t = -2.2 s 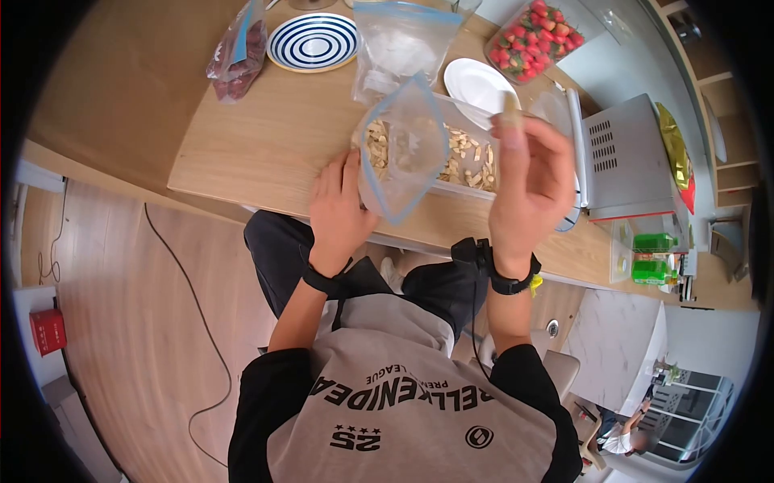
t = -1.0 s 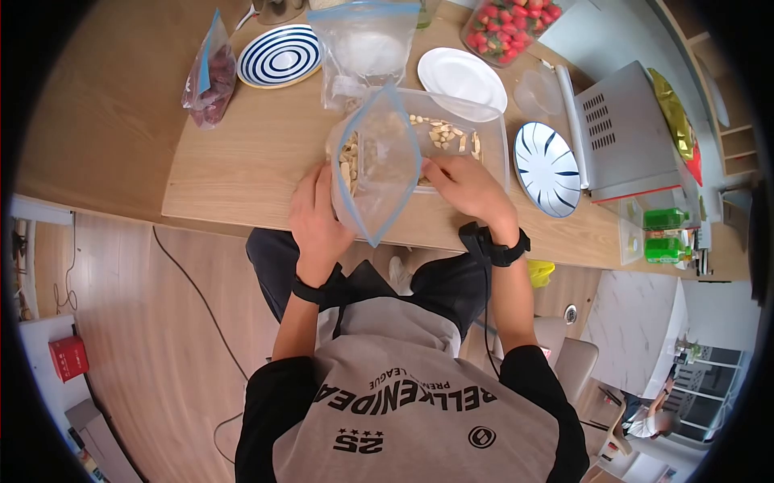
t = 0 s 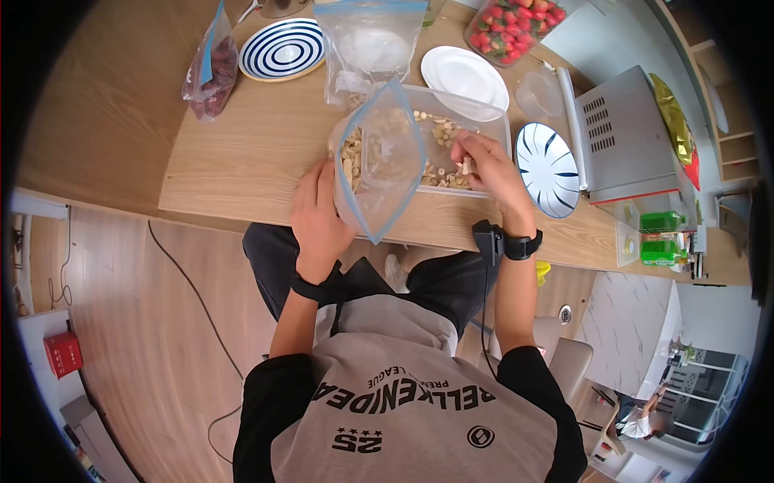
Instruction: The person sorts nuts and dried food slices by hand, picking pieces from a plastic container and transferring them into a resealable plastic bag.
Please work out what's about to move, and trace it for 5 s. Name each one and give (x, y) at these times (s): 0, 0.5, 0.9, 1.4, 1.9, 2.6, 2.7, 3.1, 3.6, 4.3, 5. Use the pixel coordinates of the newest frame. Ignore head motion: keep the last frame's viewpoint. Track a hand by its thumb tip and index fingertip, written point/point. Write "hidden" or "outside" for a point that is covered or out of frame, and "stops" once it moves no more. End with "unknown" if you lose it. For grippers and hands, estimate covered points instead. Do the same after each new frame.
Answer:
clear zip bag of pale dried slices: (376, 162) (363, 153) (359, 152) (355, 144) (356, 146) (356, 145) (356, 145) (358, 144) (359, 144) (356, 145) (364, 149)
clear rectangular plastic container: (451, 141) (457, 140) (447, 144) (428, 127) (443, 133) (445, 134) (445, 134) (445, 134) (450, 136) (458, 150) (454, 152)
right hand: (459, 141)/(457, 160) (447, 164)/(435, 157) (453, 130)/(443, 128) (432, 84)/(431, 91) (456, 136)/(449, 128) (436, 164)/(435, 160) (442, 161)/(440, 157) (456, 146)/(455, 147) (460, 163)/(457, 157) (473, 166)/(469, 155) (538, 150)/(537, 152)

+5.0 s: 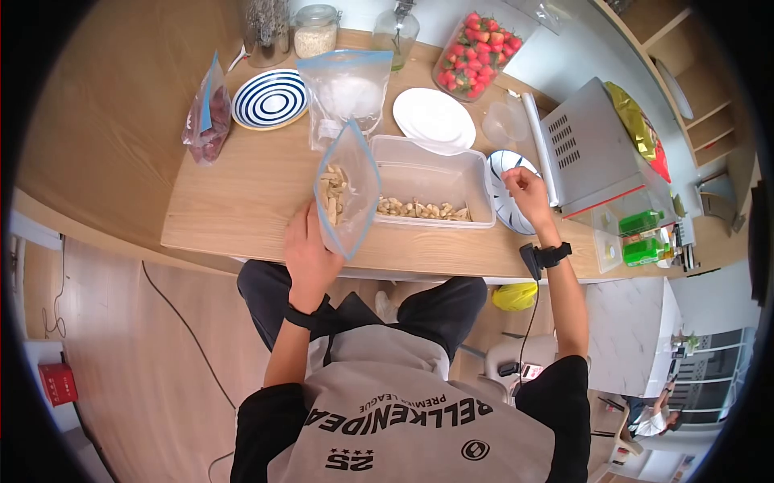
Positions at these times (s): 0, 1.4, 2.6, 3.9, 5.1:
right hand: (504, 175)/(504, 177) (429, 214)/(426, 206) (436, 156)/(427, 155) (373, 163)/(368, 151) (409, 207)/(413, 194)

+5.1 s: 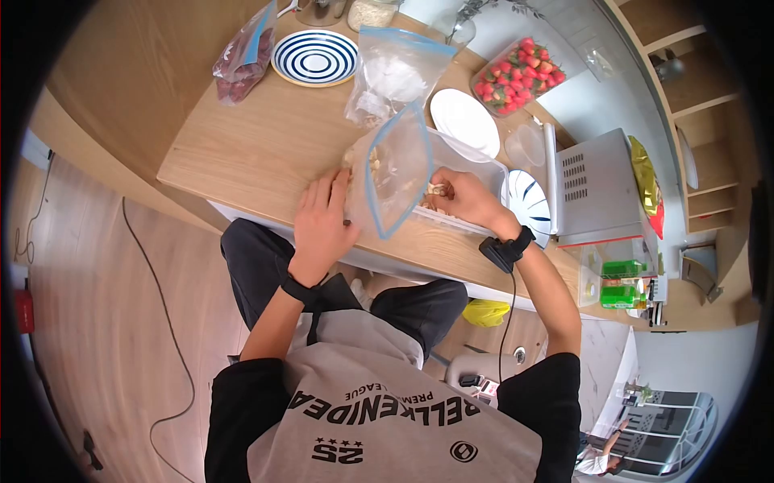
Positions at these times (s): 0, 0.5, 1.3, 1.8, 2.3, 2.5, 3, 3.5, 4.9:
pale dried slice: (437, 188) (441, 183) (456, 168) (458, 187) hidden hidden hidden hidden hidden
right hand: (430, 201)/(435, 189) (440, 192)/(443, 188) (457, 181)/(446, 180) (460, 180)/(449, 178) (453, 189)/(444, 181) (441, 186)/(435, 178) (428, 185)/(430, 182) (419, 178)/(420, 174) (456, 131)/(453, 119)

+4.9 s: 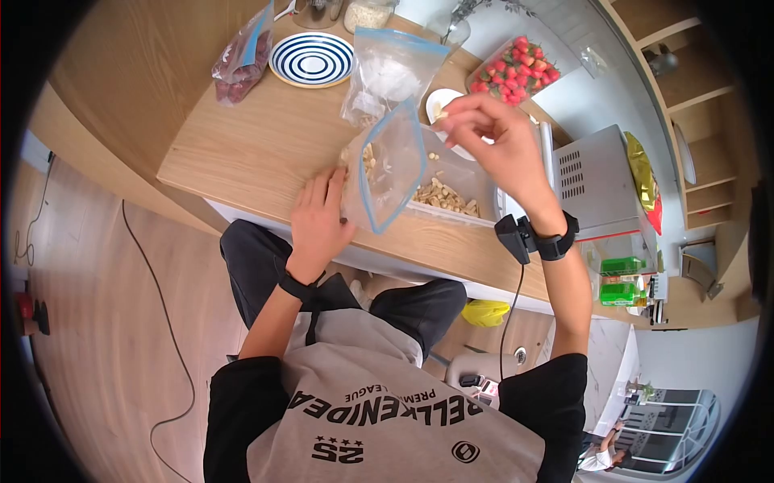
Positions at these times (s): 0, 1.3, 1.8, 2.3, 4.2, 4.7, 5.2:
clear zip bag of pale dried slices: (385, 168) (378, 165) stops
right hand: (448, 126)/(444, 114) (461, 202)/(453, 192) (451, 214)/(452, 198) (447, 201)/(446, 183) (493, 161)/(488, 157) (501, 159)/(492, 157) (493, 164)/(483, 157)

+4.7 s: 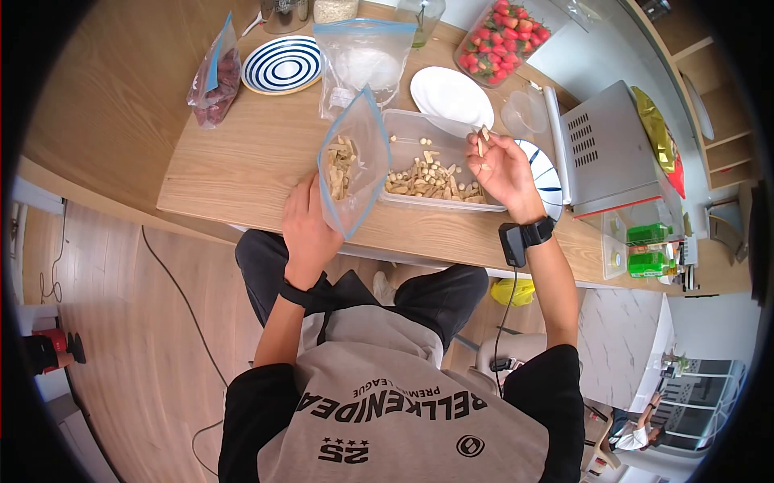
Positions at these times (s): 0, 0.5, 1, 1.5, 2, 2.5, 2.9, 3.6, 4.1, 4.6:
pale dried slice: hidden hidden hidden hidden hidden hidden hidden (442, 133) (494, 110) (483, 134)
right hand: (491, 134)/(481, 133) (485, 140)/(472, 134) (475, 144)/(459, 132) (450, 148)/(446, 148) (431, 155)/(446, 147) (433, 158)/(442, 153) (429, 160)/(439, 154) (443, 132)/(457, 148) (502, 111)/(508, 135) (491, 134)/(497, 157)

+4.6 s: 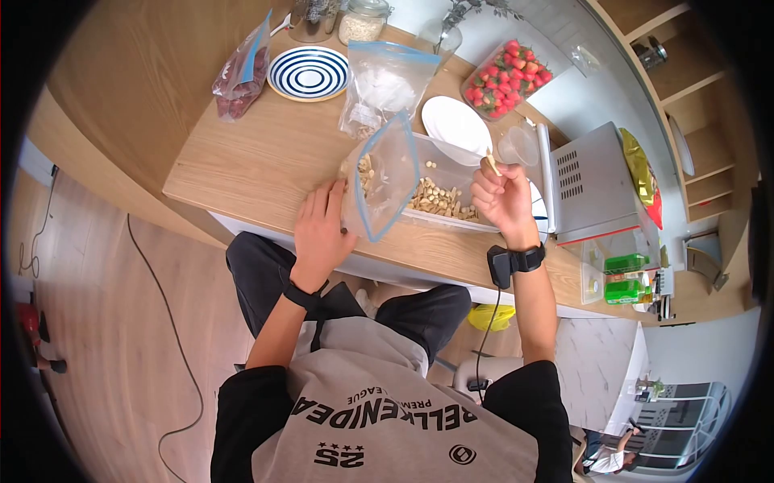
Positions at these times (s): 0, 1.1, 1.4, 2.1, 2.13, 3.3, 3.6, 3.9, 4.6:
pale dried slice: (492, 163) (457, 168) (457, 170) (447, 152) (449, 152) (462, 160) (464, 162) (470, 155) hidden
right hand: (500, 164)/(502, 184) (453, 179)/(443, 183) (458, 177)/(445, 183) (452, 163)/(438, 166) (453, 162)/(440, 166) (465, 148)/(449, 137) (463, 147)/(447, 138) (472, 143)/(456, 128) (454, 144)/(444, 131)

